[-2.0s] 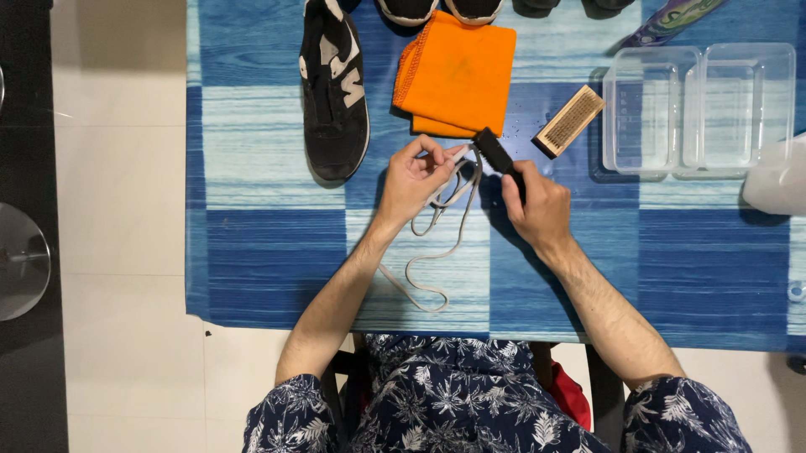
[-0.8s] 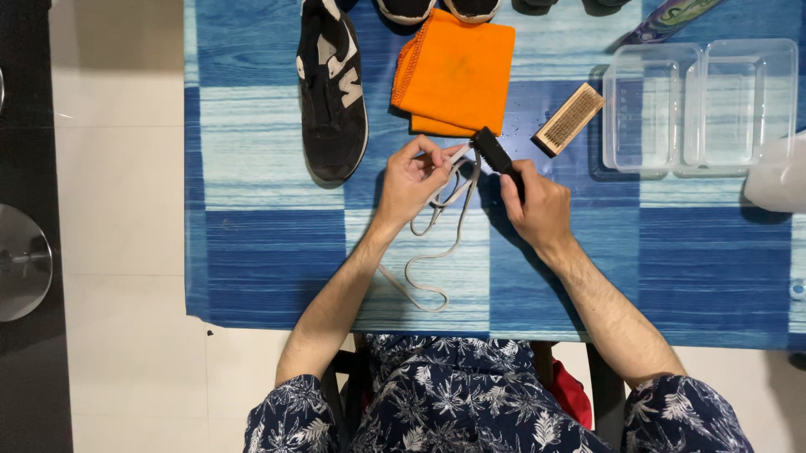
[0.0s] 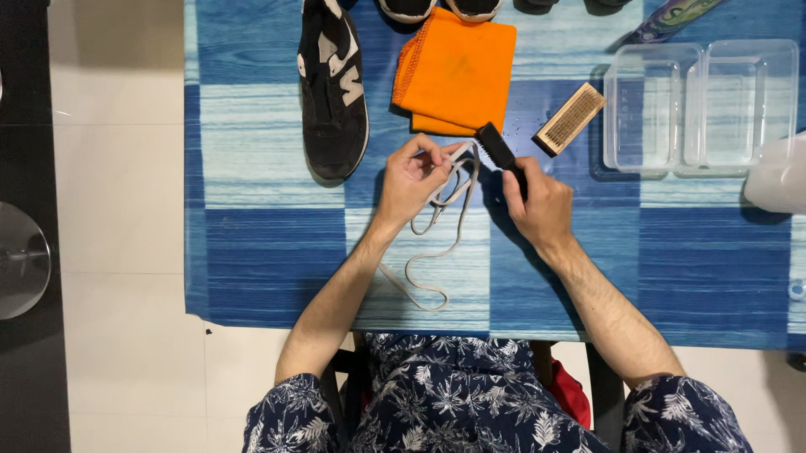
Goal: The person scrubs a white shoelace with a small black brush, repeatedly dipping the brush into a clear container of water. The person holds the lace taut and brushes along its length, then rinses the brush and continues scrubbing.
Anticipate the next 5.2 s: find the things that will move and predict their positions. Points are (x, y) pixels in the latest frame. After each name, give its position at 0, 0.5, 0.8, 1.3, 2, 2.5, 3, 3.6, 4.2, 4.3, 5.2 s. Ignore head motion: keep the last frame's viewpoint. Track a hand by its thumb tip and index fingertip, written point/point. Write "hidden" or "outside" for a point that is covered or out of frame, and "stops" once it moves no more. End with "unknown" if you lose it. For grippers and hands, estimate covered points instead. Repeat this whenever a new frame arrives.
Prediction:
small black brush: (500, 152) (503, 151) (503, 152) (501, 153) (491, 166) (494, 163) (500, 153) (504, 153) (491, 167) (498, 160) (492, 165)
left hand: (455, 163)/(442, 164) (453, 164)/(441, 165) (451, 164)/(439, 164) (451, 164)/(439, 164) (456, 168)/(447, 167) (454, 166)/(447, 165) (454, 166)/(444, 163) (455, 180)/(455, 167) (458, 167)/(466, 147) stops

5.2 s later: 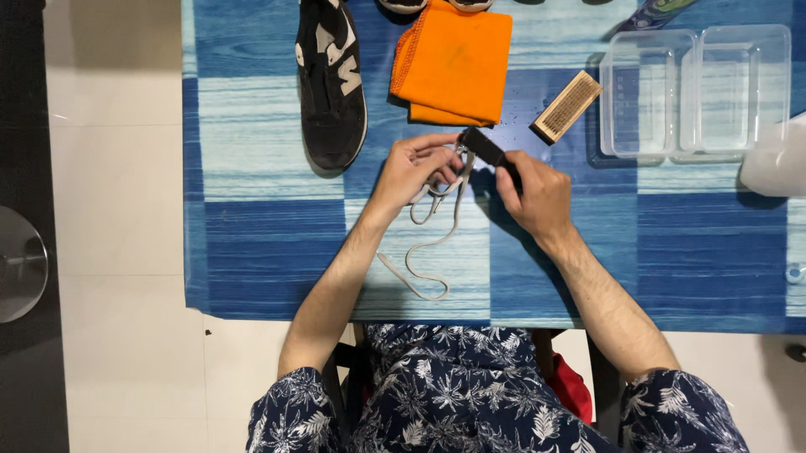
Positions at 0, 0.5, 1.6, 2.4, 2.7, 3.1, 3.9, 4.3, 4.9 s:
white shoelace: (448, 190) (464, 199) (469, 209) (471, 208) (477, 204) (498, 203) (527, 196) stops
small black brush: (490, 152) (508, 157) (526, 171) (553, 159) (617, 156) (736, 143) (745, 127) stops
left hand: (452, 153)/(460, 135) (466, 151)/(470, 140) (501, 155)/(501, 151) (511, 155)/(508, 153) (526, 153)/(525, 153) (579, 140)/(578, 137) (573, 142)/(565, 145) stops
right hand: (499, 171)/(505, 165) (525, 180)/(521, 178) (534, 190)/(540, 182) (562, 183)/(560, 179) (629, 183)/(614, 182) (738, 165)/(728, 166) (748, 140)/(756, 137) (749, 141)/(752, 143) (748, 142)/(762, 136)

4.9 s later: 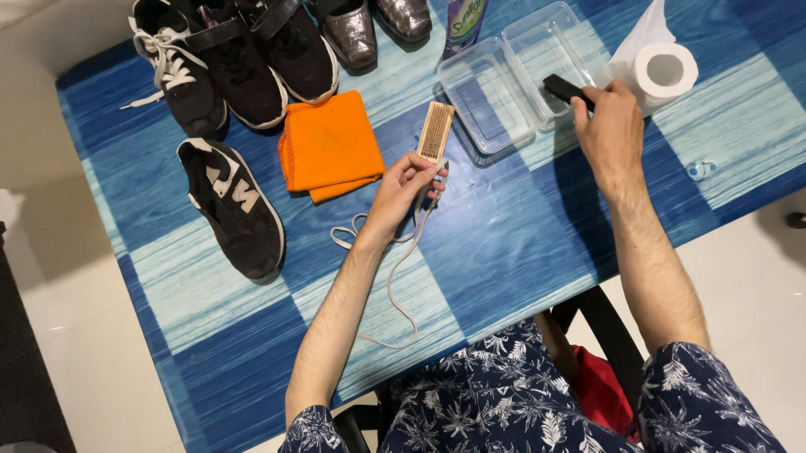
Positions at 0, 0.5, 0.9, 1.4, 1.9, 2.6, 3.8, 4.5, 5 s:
white shoelace: (421, 226) (417, 230) (415, 234) (415, 233) (415, 233) (391, 230) (370, 245) stops
small black brush: (568, 92) (566, 89) (567, 90) (563, 88) (556, 89) (448, 133) (389, 194) stops
left hand: (435, 167)/(432, 171) (426, 172)/(427, 171) (429, 174)/(430, 173) (428, 175)/(429, 173) (432, 178)/(434, 176) (377, 196)/(374, 181) (354, 207)/(343, 179) (356, 205)/(347, 181) (357, 207)/(349, 185)
right hand: (574, 100)/(583, 89) (582, 100)/(585, 106) (579, 102)/(583, 108) (576, 102)/(580, 106) (569, 108)/(573, 108) (469, 150)/(466, 146) (405, 203)/(406, 190) stops

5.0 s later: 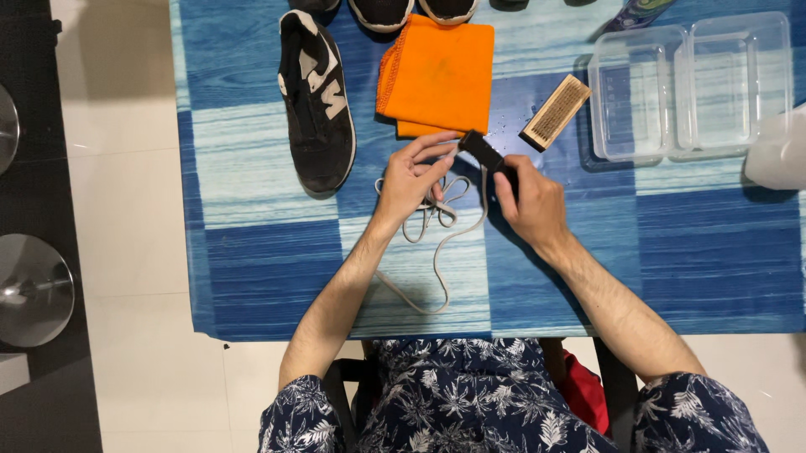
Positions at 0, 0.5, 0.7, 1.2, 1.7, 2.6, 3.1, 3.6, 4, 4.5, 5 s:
small black brush: (486, 155) (500, 151) (500, 155) (487, 162) (490, 159) (483, 165) (490, 155) (486, 160) (494, 158) (503, 155) (486, 164)
left hand: (449, 161)/(451, 133) (449, 164)/(451, 151) (454, 180)/(457, 171) (450, 163)/(450, 157) (452, 162)/(452, 156) (452, 165)/(452, 159) (453, 165)/(452, 162) (452, 168)/(450, 164) (442, 157)/(439, 154) (451, 168)/(454, 156) (452, 164)/(458, 137)

